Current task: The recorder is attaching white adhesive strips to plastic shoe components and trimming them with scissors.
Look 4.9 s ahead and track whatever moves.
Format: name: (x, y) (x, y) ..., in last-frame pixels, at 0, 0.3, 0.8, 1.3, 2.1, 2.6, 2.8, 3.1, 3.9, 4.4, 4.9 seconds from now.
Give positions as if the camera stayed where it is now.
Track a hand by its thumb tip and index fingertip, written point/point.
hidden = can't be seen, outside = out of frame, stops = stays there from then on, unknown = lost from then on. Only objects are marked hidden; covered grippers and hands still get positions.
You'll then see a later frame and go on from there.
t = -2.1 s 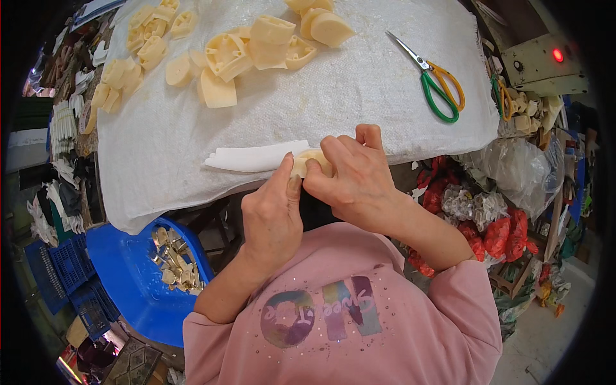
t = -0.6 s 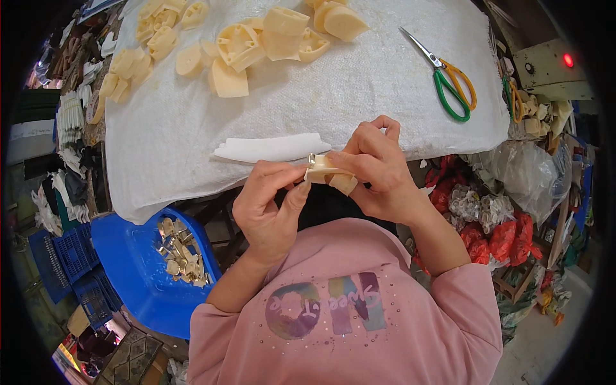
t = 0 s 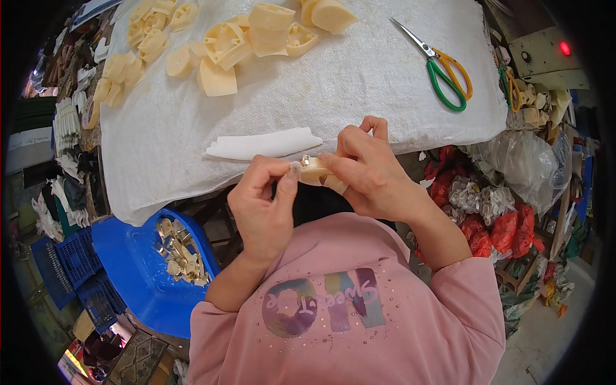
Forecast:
cream plastic shoe heel: (314, 171) (318, 169) (325, 176) (326, 188) (290, 153) (329, 177) (325, 171) (324, 169) (328, 180) (327, 174) (331, 178)
gold strip with white backing: (304, 161) (310, 159) (314, 158) (317, 146) (322, 125) (347, 157) (343, 159) (337, 157) (353, 193) hidden hidden
left hand: (295, 171)/(292, 171) (304, 171)/(303, 162) (314, 170)/(308, 163) (318, 167)/(305, 181) (291, 172)/(285, 173) (320, 200)/(323, 201) (317, 191)/(320, 192) (322, 189)/(322, 193) (324, 190)/(317, 190) (322, 167)/(311, 155) (326, 170)/(316, 163)
right hand: (340, 180)/(333, 174) (337, 177)/(332, 170) (339, 180)/(327, 168) (342, 185)/(328, 181) (344, 197)/(343, 155) (375, 160)/(357, 151) (367, 169)/(349, 160) (354, 172)/(339, 157) (329, 176)/(315, 151) (334, 166)/(328, 152) (340, 158)/(344, 148)

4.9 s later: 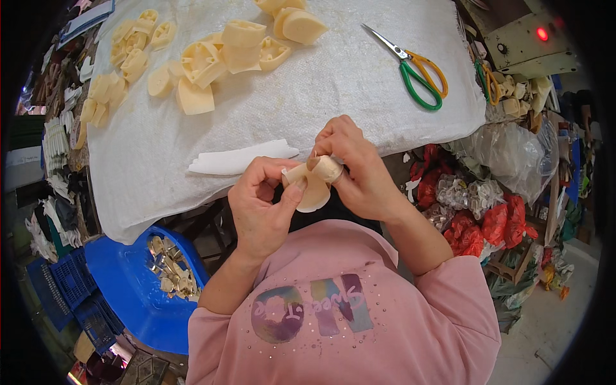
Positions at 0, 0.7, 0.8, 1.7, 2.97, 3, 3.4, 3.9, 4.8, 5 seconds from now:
cream plastic shoe heel: (308, 187) (310, 173) (311, 177) (293, 190) (293, 191) (290, 189) (279, 173) (286, 170) (274, 161) (283, 158)
gold strip with white backing: hidden hidden hidden hidden (288, 163) (287, 163) (274, 143) (277, 139) (264, 133) (284, 158)
left hand: (303, 179)/(292, 173) (306, 180)/(299, 175) (309, 189)/(306, 190) (277, 163)/(296, 132) (270, 160)/(272, 129) (268, 159)/(267, 130) (241, 156)/(270, 137) (248, 168)/(273, 128) (214, 156)/(265, 119) (322, 197)/(258, 125)
right hand: (316, 167)/(319, 157) (323, 163)/(304, 146) (325, 183)/(302, 143) (300, 207)/(290, 151) (295, 177)/(278, 152) (296, 178)/(280, 148) (307, 167)/(276, 136) (307, 160)/(281, 130) (319, 147)/(305, 113) (290, 179)/(289, 141)

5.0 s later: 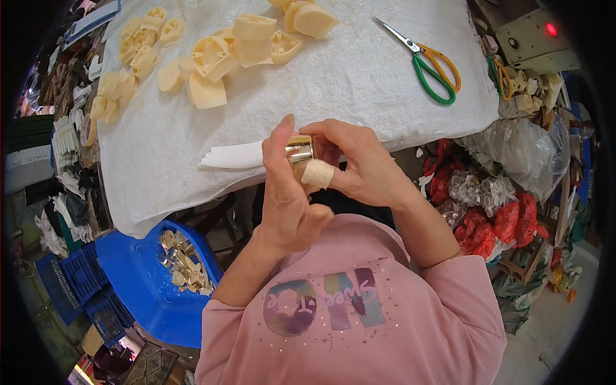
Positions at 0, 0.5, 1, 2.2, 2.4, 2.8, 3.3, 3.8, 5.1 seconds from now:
scissors with green and yellow handles: (424, 59) (424, 59) (424, 59) (424, 59) (424, 59) (424, 59) (423, 57) (395, 184) (406, 157)
cream plastic shoe heel: (299, 152) (319, 171) (324, 169) (305, 148) (332, 167) (288, 155) (289, 157) (291, 146) (304, 143)
gold strip with white backing: (300, 152) (319, 147) (328, 138) (324, 125) (325, 160) (258, 157) (301, 136) (297, 123) (312, 119)
left hand: (338, 192)/(274, 119) (310, 183)/(306, 140) (332, 180)/(310, 142) (325, 163)/(288, 117) (340, 192)/(344, 155) (296, 194)/(287, 124) (301, 187)/(271, 125) (304, 169)/(279, 127) (311, 163)/(292, 120)
right hand: (306, 173)/(304, 135) (330, 129)/(322, 139) (344, 138)/(324, 140) (351, 140)/(322, 111) (337, 163)/(316, 139) (390, 105)/(388, 83) (446, 82)/(437, 51) (376, 218)/(378, 160) (389, 188)/(400, 138)

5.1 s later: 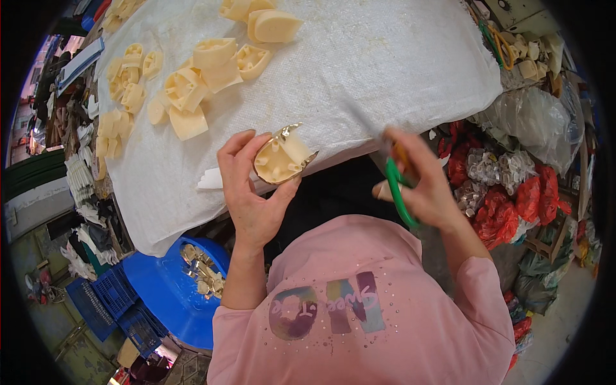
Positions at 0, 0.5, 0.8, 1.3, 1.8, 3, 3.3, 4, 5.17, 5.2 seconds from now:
scissors with green and yellow handles: (390, 154) (413, 155) (402, 166) (439, 89) (394, 78) (402, 101) (445, 85) (398, 96) (426, 60) (426, 60)
cream plastic shoe heel: (282, 157) (278, 149) (277, 150) (322, 131) (313, 132) (314, 128) (323, 126) (323, 125) hidden hidden
gold strip with white backing: (286, 131) (281, 127) (282, 127) (329, 145) (314, 117) (313, 145) (327, 141) (331, 138) hidden hidden
stack of white strips: (211, 180) (211, 180) (211, 180) (211, 180) (211, 180) (211, 180) (211, 180) (211, 180) (227, 181) (227, 181)
left hand: (294, 174)/(266, 137) (296, 172)/(260, 126) (295, 170)/(260, 127) (314, 153)/(316, 113) (312, 156)/(311, 112) (311, 150)/(306, 109) (321, 147)/(314, 110) (319, 146)/(313, 111) (196, 237)/(177, 232) (199, 231)/(181, 224)
right hand: (381, 187)/(385, 132) (396, 190)/(404, 119) (395, 202)/(391, 143) (431, 106)/(411, 53) (368, 87)/(360, 55) (392, 107)/(375, 68) (431, 96)/(420, 43) (382, 110)/(375, 69) (262, 178)/(257, 173) (263, 177)/(259, 173)

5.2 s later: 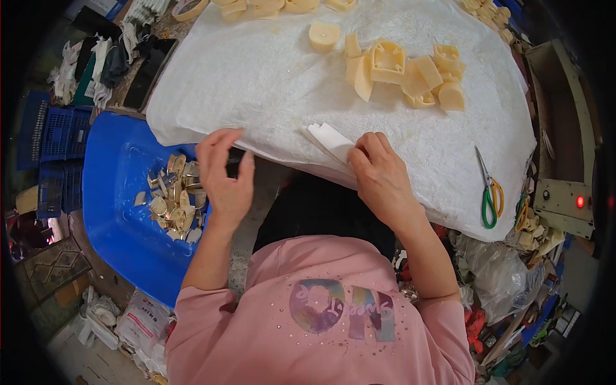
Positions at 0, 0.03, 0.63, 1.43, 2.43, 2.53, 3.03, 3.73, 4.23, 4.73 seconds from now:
stack of white strips: (334, 142) (334, 142) (336, 139) (336, 138) (366, 151) (365, 152) (344, 156) (369, 163) stops
gold strip with white backing: hidden hidden hidden hidden (440, 140) (473, 132) (375, 148) (367, 132) (393, 128) (376, 131)
cream plastic shoe heel: (451, 96) (451, 96) (451, 96) (451, 96) (451, 96) (451, 96) (451, 96) (443, 115) (428, 121) (459, 151)
left hand: (240, 155)/(230, 133) (255, 153)/(249, 132) (301, 156)/(310, 144) (314, 159)/(325, 153) (343, 164)/(346, 160) (343, 160)/(343, 157) (386, 162)/(391, 147) (351, 119)/(371, 120) (368, 107)/(394, 113) (355, 120)/(376, 117)
right hand: (357, 166)/(359, 160) (359, 166)/(361, 161) (363, 157)/(364, 151) (368, 158)/(362, 154) (454, 143)/(452, 130) (480, 148)/(481, 139) (392, 179)/(405, 172) (439, 135)/(441, 126) (437, 150)/(432, 124) (452, 162)/(473, 135)

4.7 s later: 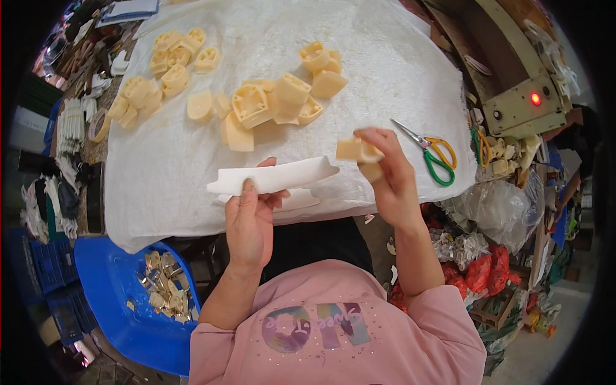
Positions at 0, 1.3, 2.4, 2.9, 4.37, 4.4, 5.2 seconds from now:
gold strip with white backing: (273, 177) (258, 211) (282, 218) (291, 219) (301, 212) stops
cream plastic shoe heel: (358, 150) (302, 214) (303, 209) (303, 210) (309, 222) stops
left hand: (248, 180)/(269, 163) (262, 213)/(285, 183) (282, 216)/(287, 204) (269, 214)/(280, 185) (287, 224)/(289, 219) (286, 224)/(288, 219) (292, 215)/(292, 219)
right hand: (360, 163)/(364, 127) (313, 214)/(310, 200) (319, 222)/(308, 216) (320, 219)/(304, 213) (325, 230)/(314, 220) stops

